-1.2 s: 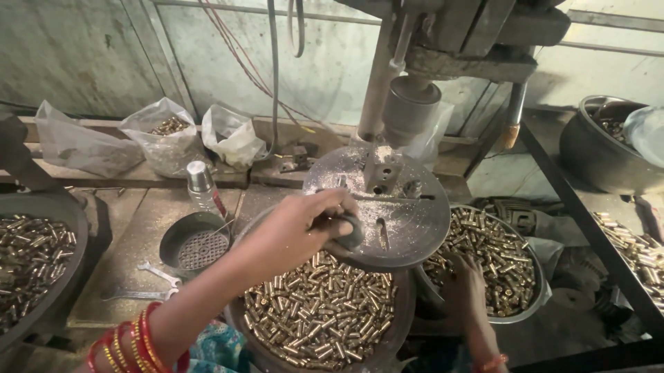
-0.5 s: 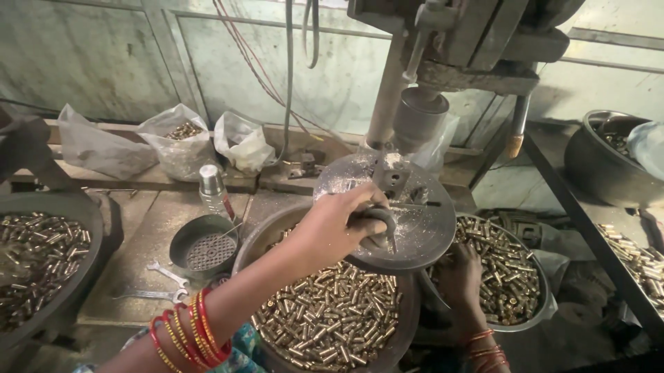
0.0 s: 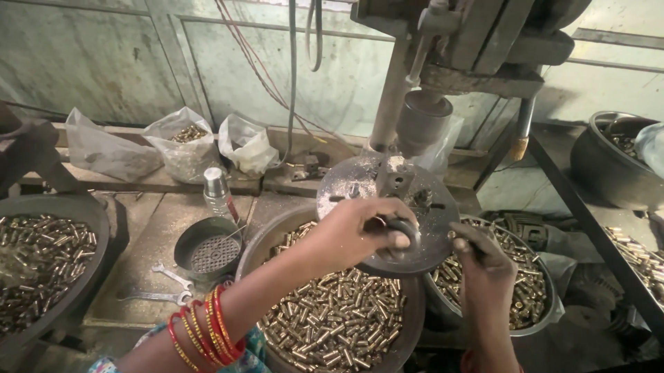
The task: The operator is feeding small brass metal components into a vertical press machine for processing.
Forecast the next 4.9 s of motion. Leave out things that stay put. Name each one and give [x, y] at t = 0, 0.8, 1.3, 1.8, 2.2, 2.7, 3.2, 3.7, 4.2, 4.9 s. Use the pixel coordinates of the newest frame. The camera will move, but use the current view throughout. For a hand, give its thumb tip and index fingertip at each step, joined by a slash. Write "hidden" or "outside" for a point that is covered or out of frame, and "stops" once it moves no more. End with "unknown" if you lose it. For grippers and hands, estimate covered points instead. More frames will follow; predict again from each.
round dark metal holder disc: [402, 234] [419, 248] [405, 238] [407, 239] [411, 238] [388, 211] [396, 209] [397, 203] [398, 201] [404, 196]
small brass cylindrical component: hidden [438, 247] [426, 243] [428, 243] [427, 242] [398, 195] [400, 189] [397, 188] [398, 187] [403, 184]
left hand: [406, 242]/[413, 226] [415, 253]/[424, 234] [401, 231]/[409, 236] [399, 231]/[407, 236] [404, 231]/[416, 235] [388, 219]/[395, 201] [394, 214]/[400, 195] [383, 203]/[371, 155] [393, 204]/[379, 151] [397, 198]/[380, 149]
right hand: [457, 243]/[454, 227] [448, 248]/[446, 238] [442, 244]/[441, 235] [444, 241]/[443, 234] [436, 242]/[437, 234] [424, 231]/[421, 214] [420, 240]/[414, 224] [419, 241]/[413, 228] [500, 106]/[515, 85] [495, 84]/[494, 78]

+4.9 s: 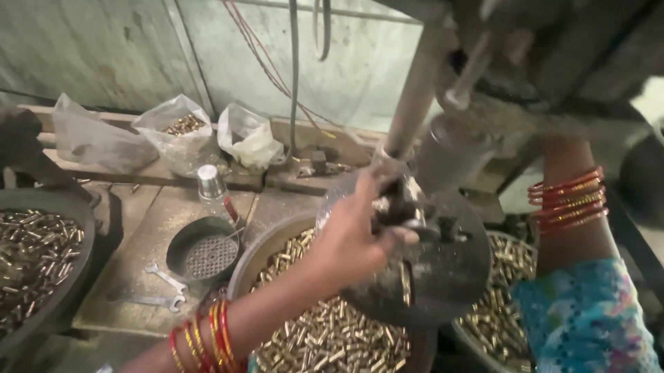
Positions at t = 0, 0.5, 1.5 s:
round dark metal holder disc: [418, 229] [415, 237] [385, 256]
left hand: [410, 230]/[392, 169] [407, 242]/[418, 218] [388, 269]/[390, 235]
right hand: [533, 83]/[532, 76] [464, 265]/[460, 254] [490, 251]/[494, 239]

